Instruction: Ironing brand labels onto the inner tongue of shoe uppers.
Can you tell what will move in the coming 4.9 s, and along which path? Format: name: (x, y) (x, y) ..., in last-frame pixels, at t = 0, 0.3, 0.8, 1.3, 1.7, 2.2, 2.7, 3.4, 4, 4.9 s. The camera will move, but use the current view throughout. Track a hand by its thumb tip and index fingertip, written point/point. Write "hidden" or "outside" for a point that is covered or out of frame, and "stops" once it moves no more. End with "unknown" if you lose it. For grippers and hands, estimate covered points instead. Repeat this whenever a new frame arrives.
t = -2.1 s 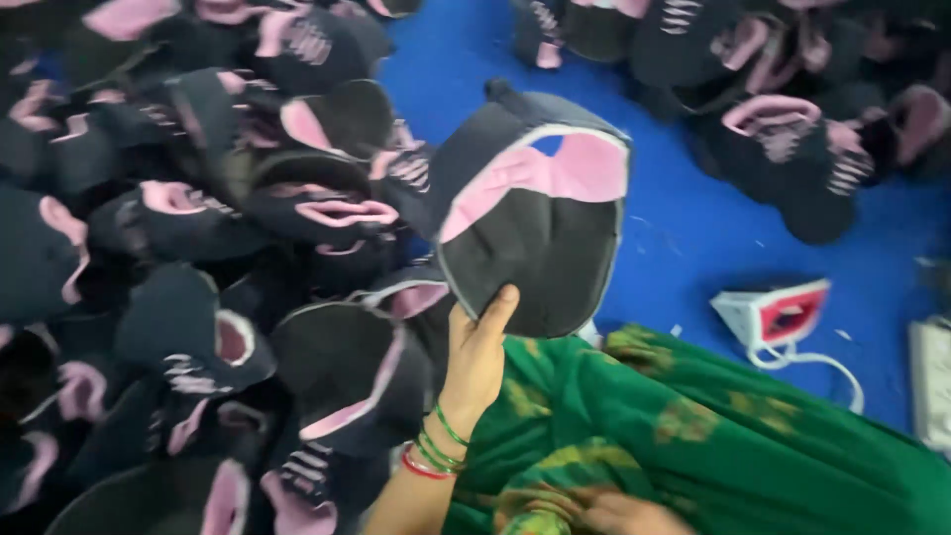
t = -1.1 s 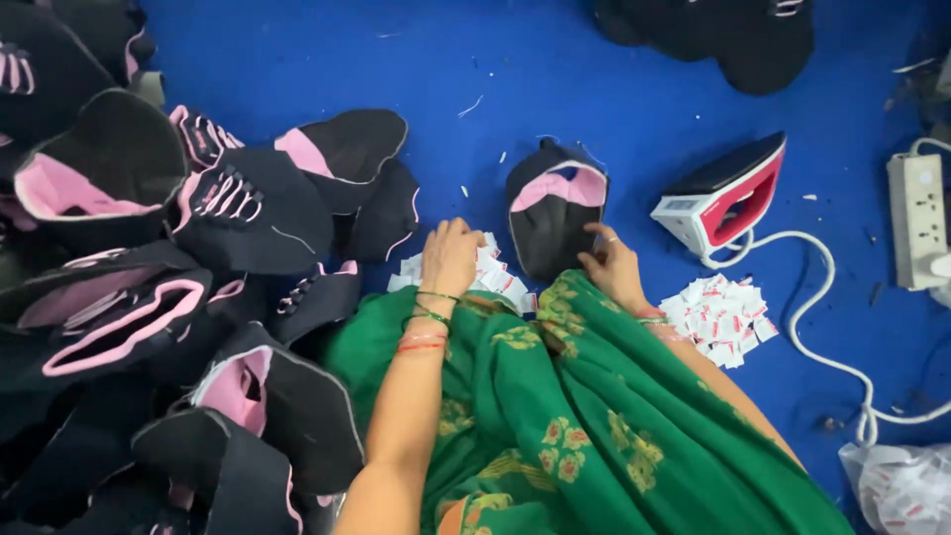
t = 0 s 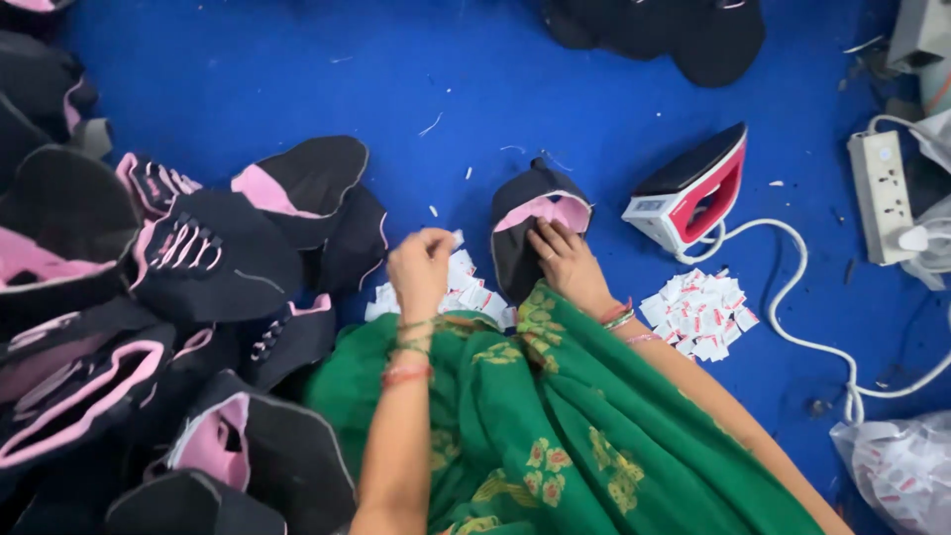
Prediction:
red and white iron: (692, 195) (692, 195) (692, 195) (692, 195) (692, 195) (692, 195) (695, 215) (610, 241) (614, 250) (612, 273)
small white brand label: (456, 238) (520, 215) (539, 213) (548, 205) (544, 196) (539, 193) (543, 200) (535, 196) (537, 196) (527, 209)
left hand: (456, 241)/(454, 241) (514, 217)/(517, 214) (529, 209)/(529, 209) (528, 237)/(533, 209) (525, 222)/(530, 195) (526, 223)/(529, 193) (532, 231)/(533, 197) (533, 229)/(531, 198) (531, 230)/(526, 196) (519, 246)/(512, 200)
right hand: (541, 264)/(530, 232) (546, 264)/(548, 223) (548, 261)/(546, 217) (553, 255)/(548, 212) (556, 238)/(544, 198) (676, 194)/(676, 177) (711, 233)/(715, 224) (567, 240)/(584, 200) (566, 232)/(582, 198) (568, 252)/(571, 216)

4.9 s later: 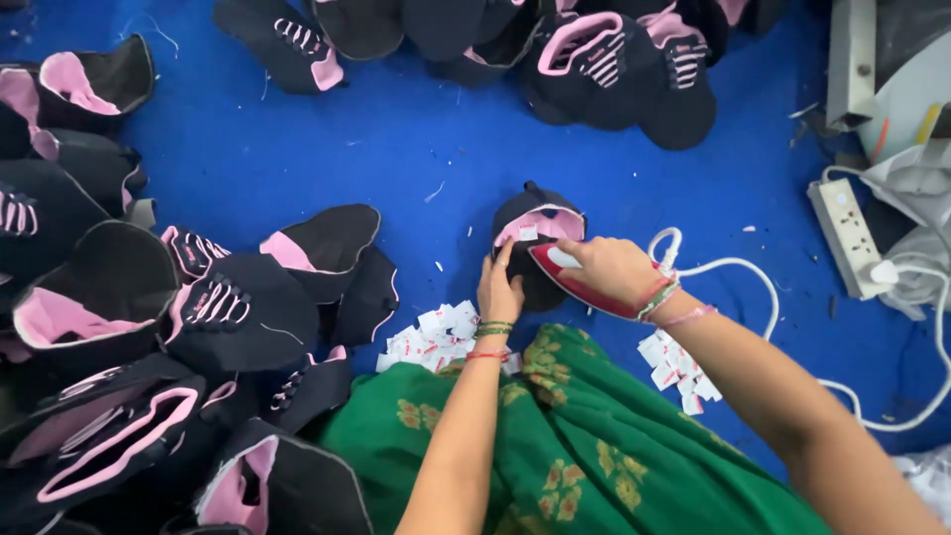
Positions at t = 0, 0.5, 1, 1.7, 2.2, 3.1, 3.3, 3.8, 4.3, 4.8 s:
navy shoe upper with pink lining: (536, 242) (538, 241) (536, 250) (531, 247) (532, 206) hidden hidden hidden hidden hidden
navy shoe upper with pink lining: (322, 248) (322, 248) (322, 248) (322, 248) (322, 248) (516, 178) (520, 235) (529, 242) (534, 250) (526, 250)
red and white iron: (597, 278) (575, 260) (585, 271) (570, 268) (660, 305) (664, 196) stops
left hand: (519, 277)/(509, 235) (517, 280)/(501, 236) (512, 281)/(497, 238) (513, 285)/(499, 242) (511, 164)/(516, 156) (495, 228)/(512, 220) (494, 287)/(515, 273) (441, 310)/(449, 300) (435, 306)/(437, 295) (500, 295)/(490, 277)
right hand: (561, 272)/(562, 242) (542, 257)/(542, 223) (556, 255)/(569, 229) (543, 250)/(555, 227) (636, 264)/(639, 254) (715, 215)/(730, 213) (633, 238)/(633, 232) (561, 278)/(558, 255) (568, 288)/(569, 268) (534, 287)/(530, 270)

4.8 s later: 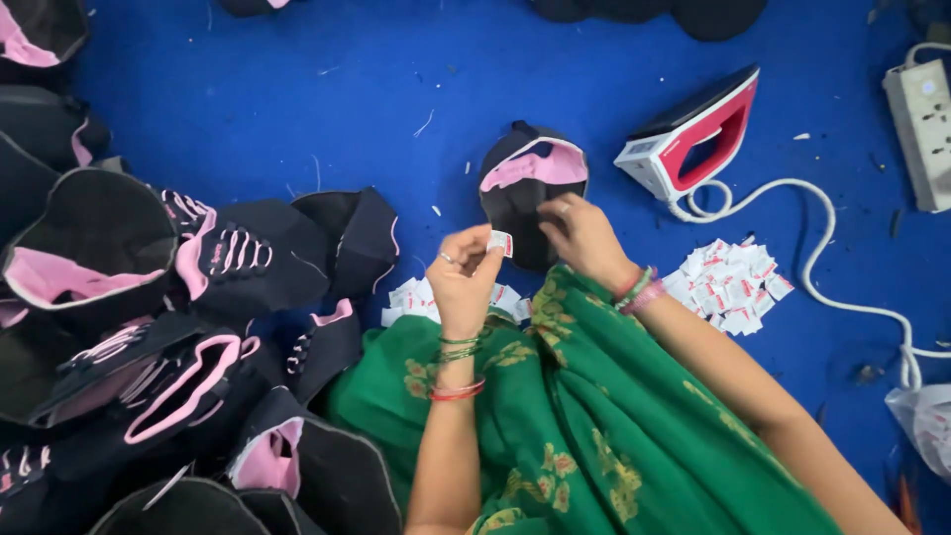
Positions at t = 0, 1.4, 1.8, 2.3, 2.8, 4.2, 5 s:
red and white iron: (694, 140) (694, 140) (694, 140) (693, 131) (601, 204) (604, 222) (605, 230)
small white brand label: (499, 242) (529, 172) (533, 177) (532, 176) (535, 184) (532, 174) (532, 174)
left hand: (499, 248)/(488, 227) (520, 210)/(524, 176) (524, 218)/(527, 182) (523, 230)/(527, 181) (525, 231)/(530, 182) (526, 223)/(518, 185) outside
right hand: (542, 231)/(538, 211) (549, 248)/(533, 178) (756, 142)/(763, 119) (719, 138)/(750, 110) (571, 211)/(570, 171) (570, 195)/(578, 159) (582, 217)/(585, 186)

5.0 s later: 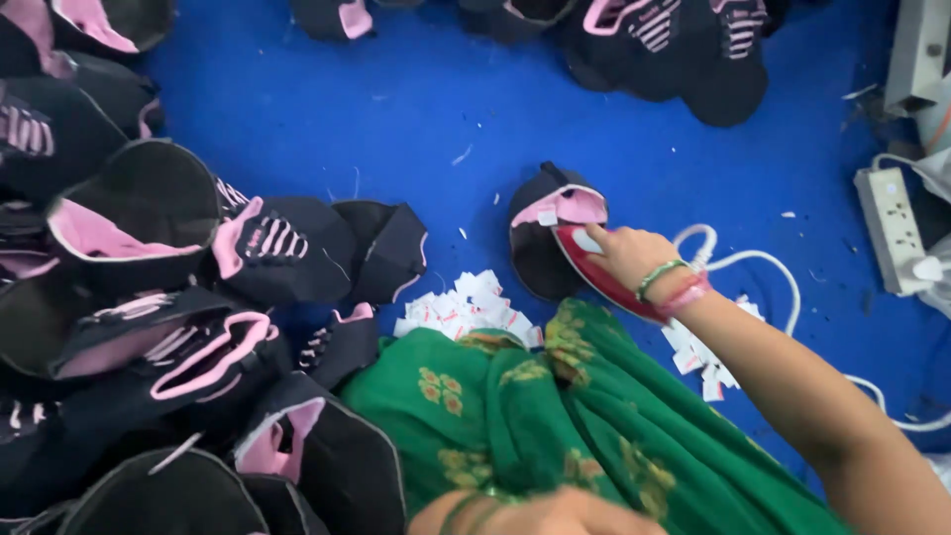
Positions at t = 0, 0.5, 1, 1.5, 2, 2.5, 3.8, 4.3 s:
navy shoe upper with pink lining: (383, 250) (383, 250) (383, 250) (383, 250) (383, 250) (383, 250) (560, 213) (560, 244)
red and white iron: (612, 270) (589, 246) (595, 253) (583, 250) (590, 250) (686, 258) (678, 200) (678, 200)
right hand: (587, 260)/(591, 232) (564, 226)/(574, 198) (570, 236)/(582, 219) (559, 238)/(561, 208) (566, 231)/(579, 203) (683, 221)/(699, 211) (573, 240)/(571, 222) (580, 294)/(609, 289)

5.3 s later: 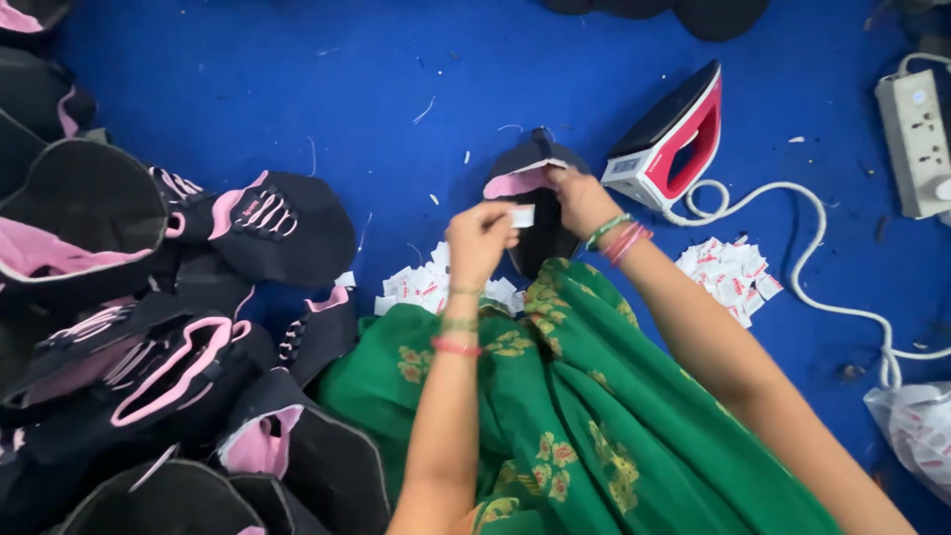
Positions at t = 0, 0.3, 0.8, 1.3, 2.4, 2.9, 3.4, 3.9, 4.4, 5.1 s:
navy shoe upper with pink lining: (536, 196) (543, 204) (537, 189) (539, 188) (541, 187) (547, 187) stops
red and white iron: (670, 144) (670, 144) (670, 144) (670, 144) (670, 144) (672, 141) (625, 227) (609, 201) (610, 213) (600, 217)
small white brand label: (522, 217) (540, 185) (552, 177) (548, 175) (549, 167) (550, 174) (549, 174) (542, 168) (546, 169) (551, 163)
left hand: (512, 217)/(516, 209) (531, 181)/(528, 177) (539, 186)/(530, 180) (539, 182)/(529, 181) (535, 202)/(537, 171) (538, 205)/(540, 177) (545, 205)/(544, 173) (546, 204)/(544, 177) (541, 198)/(542, 163) (530, 179)/(532, 159)
right hand: (564, 198)/(545, 176) (570, 232)/(555, 200) (566, 225)/(552, 186) (567, 220)/(555, 181) (722, 155)/(732, 147) (693, 148)/(726, 121) (614, 224)/(617, 181) (590, 189)/(585, 148) (592, 204)/(596, 168) (579, 203)/(583, 166)

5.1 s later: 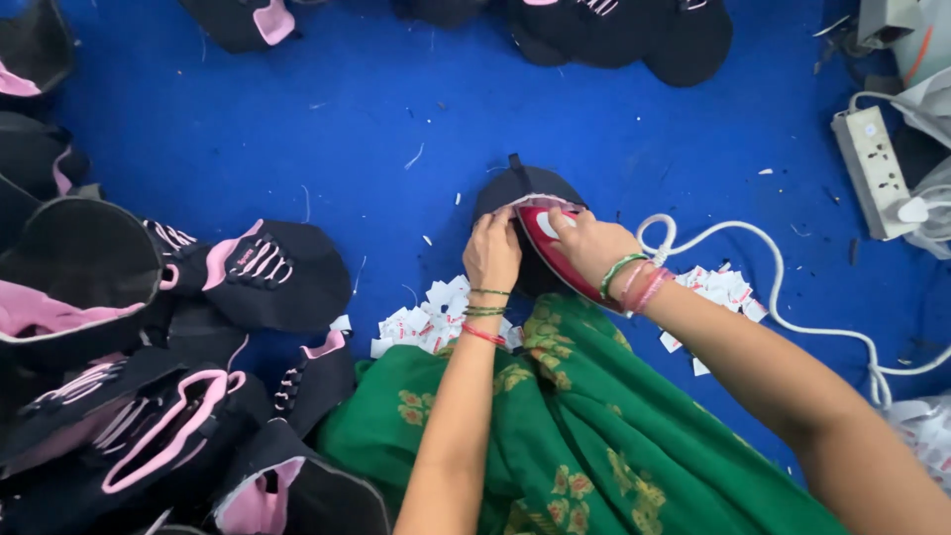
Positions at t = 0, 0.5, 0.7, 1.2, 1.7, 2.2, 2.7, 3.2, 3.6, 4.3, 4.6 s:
navy shoe upper with pink lining: (528, 223) (528, 226) (524, 218) (528, 202) (528, 206) (528, 224) (540, 221) (532, 222) (509, 165) hidden hidden
navy shoe upper with pink lining: (276, 273) (276, 273) (276, 273) (276, 273) (276, 273) (276, 273) (276, 273) (276, 273) (276, 273) (229, 275) (289, 227)
red and white iron: (575, 256) (589, 261) (595, 267) (592, 262) (567, 230) (586, 252) (587, 242) (582, 244) (673, 299) (651, 159) (659, 174)
left hand: (507, 224)/(507, 205) (506, 231)/(515, 200) (499, 227)/(510, 198) (508, 226)/(496, 181) (498, 238)/(497, 186) (504, 247)/(503, 198) (505, 252)/(508, 198) (497, 248)/(500, 197) (474, 95)/(474, 86) (312, 227)/(230, 199) (287, 177)/(235, 156)
right hand: (554, 244)/(556, 209) (578, 234)/(580, 201) (570, 245)/(583, 206) (561, 238)/(571, 206) (557, 211)/(550, 179) (574, 220)/(571, 196) (563, 236)/(556, 206) (572, 218)/(567, 190) (644, 264)/(648, 232) (698, 142)/(682, 147) (694, 173)/(706, 163)

